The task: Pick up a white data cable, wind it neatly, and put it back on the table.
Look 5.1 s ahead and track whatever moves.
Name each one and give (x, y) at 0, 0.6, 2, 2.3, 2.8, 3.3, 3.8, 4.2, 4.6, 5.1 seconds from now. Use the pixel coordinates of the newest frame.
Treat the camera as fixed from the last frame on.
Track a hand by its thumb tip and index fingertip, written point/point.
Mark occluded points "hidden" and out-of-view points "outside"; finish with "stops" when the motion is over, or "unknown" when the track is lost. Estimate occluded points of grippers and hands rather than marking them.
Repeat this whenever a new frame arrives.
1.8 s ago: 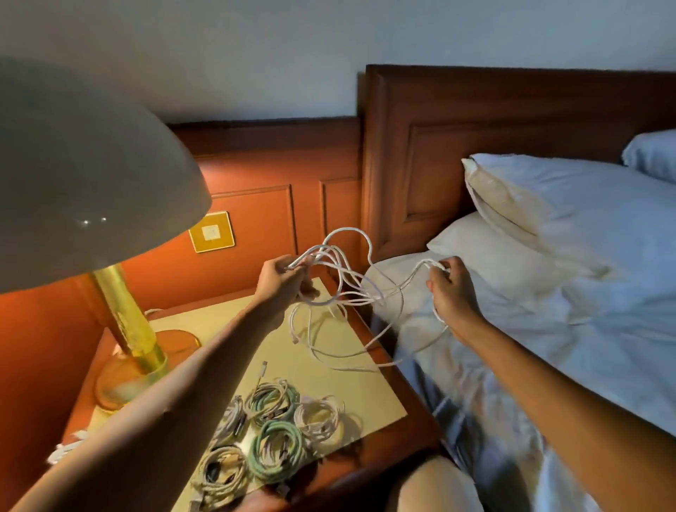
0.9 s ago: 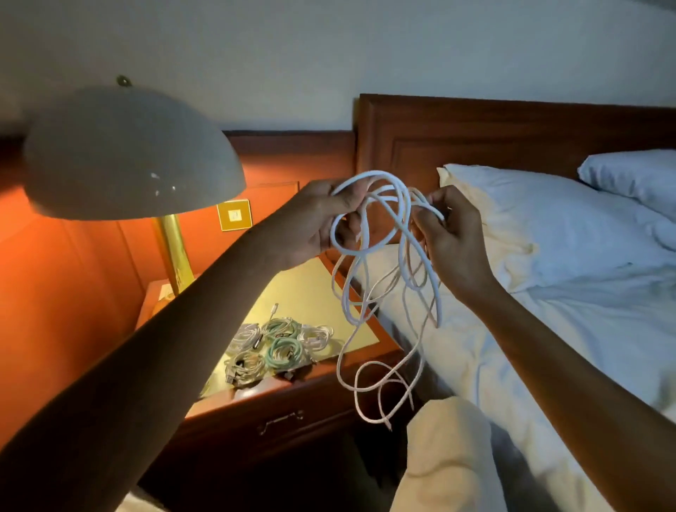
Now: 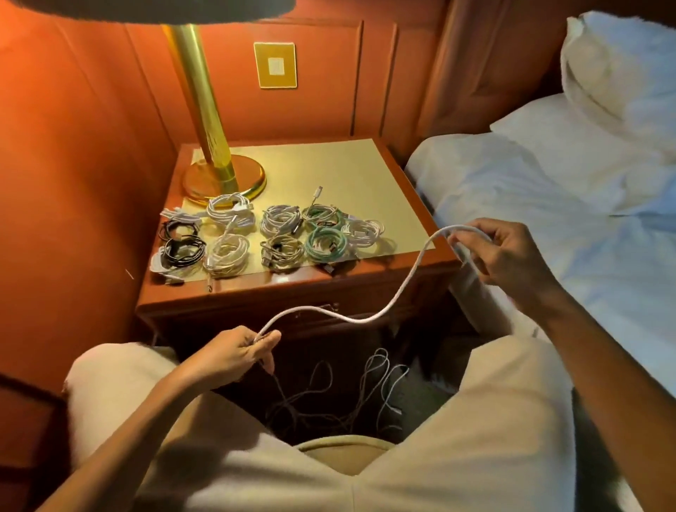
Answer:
long white data cable: (364, 319) (359, 308) (323, 381) (326, 362) (318, 356) (289, 355) (310, 354) (316, 355) (281, 351) (278, 354)
left hand: (280, 330)/(273, 371) (286, 357)/(281, 364) (318, 389)/(323, 397) (311, 372)/(319, 368) (317, 356)/(327, 357) (278, 338)/(281, 328) (312, 349)/(322, 353) (302, 339)/(332, 350) (256, 328)/(256, 347) (261, 318)/(282, 343)
right hand: (458, 230)/(448, 243) (381, 283)/(378, 300) (325, 367)/(320, 367) (335, 354)/(342, 352) (319, 363)/(306, 383) (298, 360)/(303, 391) (306, 356)/(316, 375) (313, 332)/(318, 351) (293, 348)/(291, 354) (295, 357)/(297, 367)

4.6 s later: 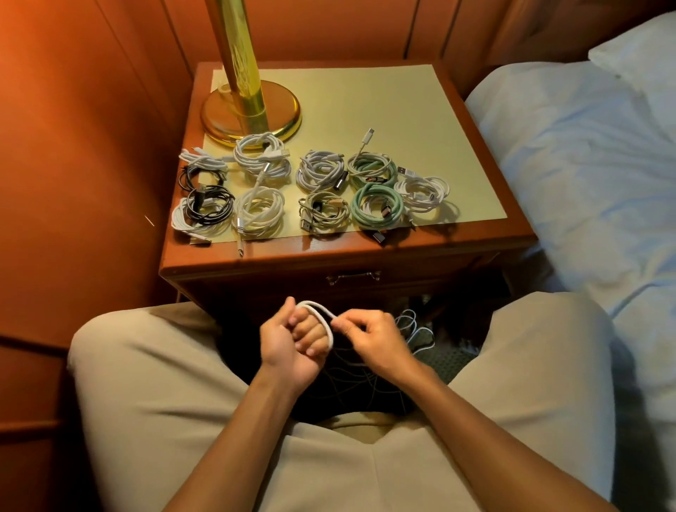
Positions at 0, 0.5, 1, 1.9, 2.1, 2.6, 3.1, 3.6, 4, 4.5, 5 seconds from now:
long white data cable: (320, 325) (320, 333) (335, 341) (312, 330) (312, 332) (310, 341) (321, 336) (304, 326) (321, 343) (329, 333) (318, 347)
left hand: (292, 297)/(294, 323) (300, 289)/(323, 318) (329, 315)/(334, 343) (306, 306)/(320, 310) (308, 309)/(326, 312) (302, 331)/(303, 327) (306, 307)/(314, 324) (257, 305)/(278, 310) (306, 292)/(324, 317) (320, 302)/(322, 331) (303, 292)/(316, 312)
right hand: (333, 322)/(330, 327) (340, 340)/(342, 351) (333, 308)/(333, 318) (318, 326)/(321, 321) (312, 337)/(312, 330) (316, 363)/(317, 367) (343, 309)/(325, 305) (316, 367)/(314, 336) (319, 358)/(318, 365) (332, 296)/(338, 320) (324, 351)/(314, 361)

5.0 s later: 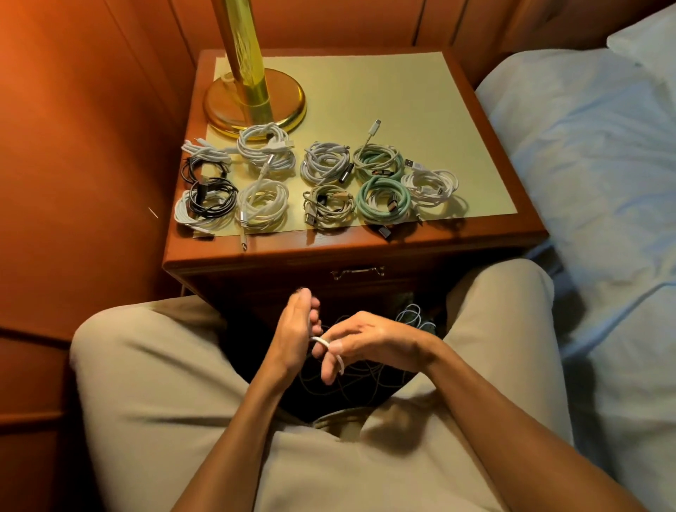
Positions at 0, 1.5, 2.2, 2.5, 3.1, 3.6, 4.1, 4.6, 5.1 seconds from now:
long white data cable: (321, 342) (363, 301) (347, 289) (232, 273) (336, 326) (349, 341) (312, 310) (289, 235) (388, 320)
left hand: (307, 287)/(319, 307) (363, 275)/(372, 282) (323, 249)/(334, 269) (205, 243)/(228, 248) (329, 329)/(322, 358) (348, 309)/(325, 344) (318, 275)/(321, 293) (250, 195)/(290, 219) (391, 316)/(385, 357)
right hand: (328, 347)/(317, 357) (383, 336)/(365, 343) (371, 289)/(370, 312) (361, 364)/(372, 382) (395, 263)/(387, 277) (367, 310)/(345, 280) (367, 326)/(355, 328) (356, 324)/(352, 331) (406, 257)/(406, 292)

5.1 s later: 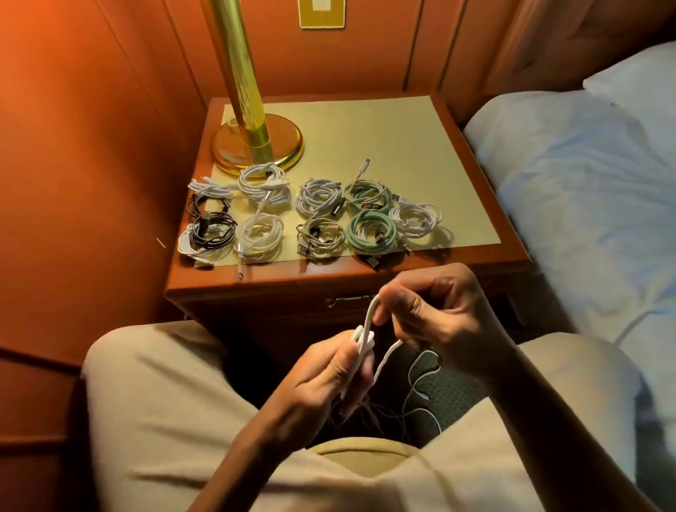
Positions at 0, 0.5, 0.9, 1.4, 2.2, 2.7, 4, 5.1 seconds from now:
long white data cable: (362, 346) (267, 279) (344, 364) (274, 311) (279, 292) (336, 383) (328, 343) (343, 390)
left hand: (363, 343)/(363, 383) (250, 252)/(286, 277) (339, 336)/(337, 391) (246, 284)/(289, 308) (250, 258)/(269, 282) (351, 354)/(339, 395) (301, 286)/(304, 337) (339, 344)/(351, 369)
right hand: (376, 287)/(377, 320) (320, 419)/(323, 422) (357, 306)/(364, 332) (309, 396)/(330, 424) (329, 333)/(341, 384) (357, 359)/(337, 330) (342, 354)/(342, 359) (337, 327)/(339, 332)

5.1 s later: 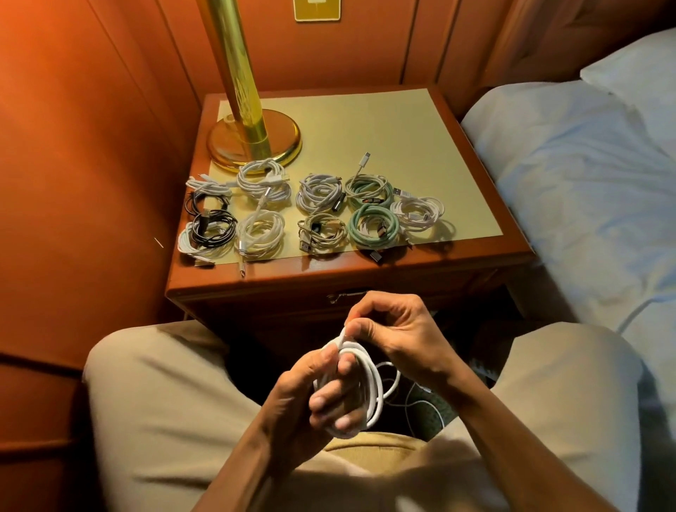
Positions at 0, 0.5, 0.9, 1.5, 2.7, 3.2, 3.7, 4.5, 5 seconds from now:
long white data cable: (352, 385) (340, 347) (277, 300) (328, 366) (349, 360) (352, 374) (354, 375) (358, 394) (360, 388)
left hand: (346, 339)/(361, 364) (316, 302)/(316, 331) (250, 265)/(262, 267) (343, 319)/(349, 373) (379, 371)/(354, 385) (374, 373)/(348, 406) (359, 341)/(331, 384) (373, 347)/(377, 378) (358, 334)/(350, 362)
right hand: (344, 323)/(346, 327) (342, 328)/(334, 342) (333, 389)/(342, 390) (362, 342)/(373, 338) (364, 315)/(363, 324) (368, 306)/(360, 318) (355, 315)/(347, 326) (346, 331)/(360, 368) (348, 319)/(341, 365)

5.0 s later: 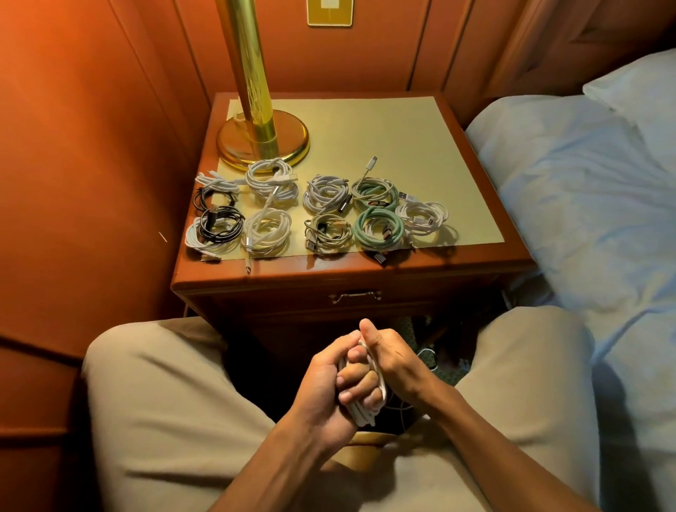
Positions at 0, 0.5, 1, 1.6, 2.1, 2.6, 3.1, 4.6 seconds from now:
long white data cable: (362, 385) (354, 378) (234, 336) (343, 344) (348, 338) (263, 326) (342, 379) (338, 334)
left hand: (362, 333)/(354, 360) (345, 319)/(344, 358) (206, 304)/(241, 313) (351, 316)/(356, 365) (338, 292)/(328, 343) (245, 292)/(266, 301) (356, 333)/(376, 388) (334, 268)/(368, 348)
right hand: (351, 318)/(343, 363) (351, 318)/(334, 355) (341, 381)/(350, 397) (354, 310)/(357, 315) (353, 304)/(354, 328) (354, 375)/(360, 388) (366, 339)/(375, 333) (347, 337)/(360, 311)

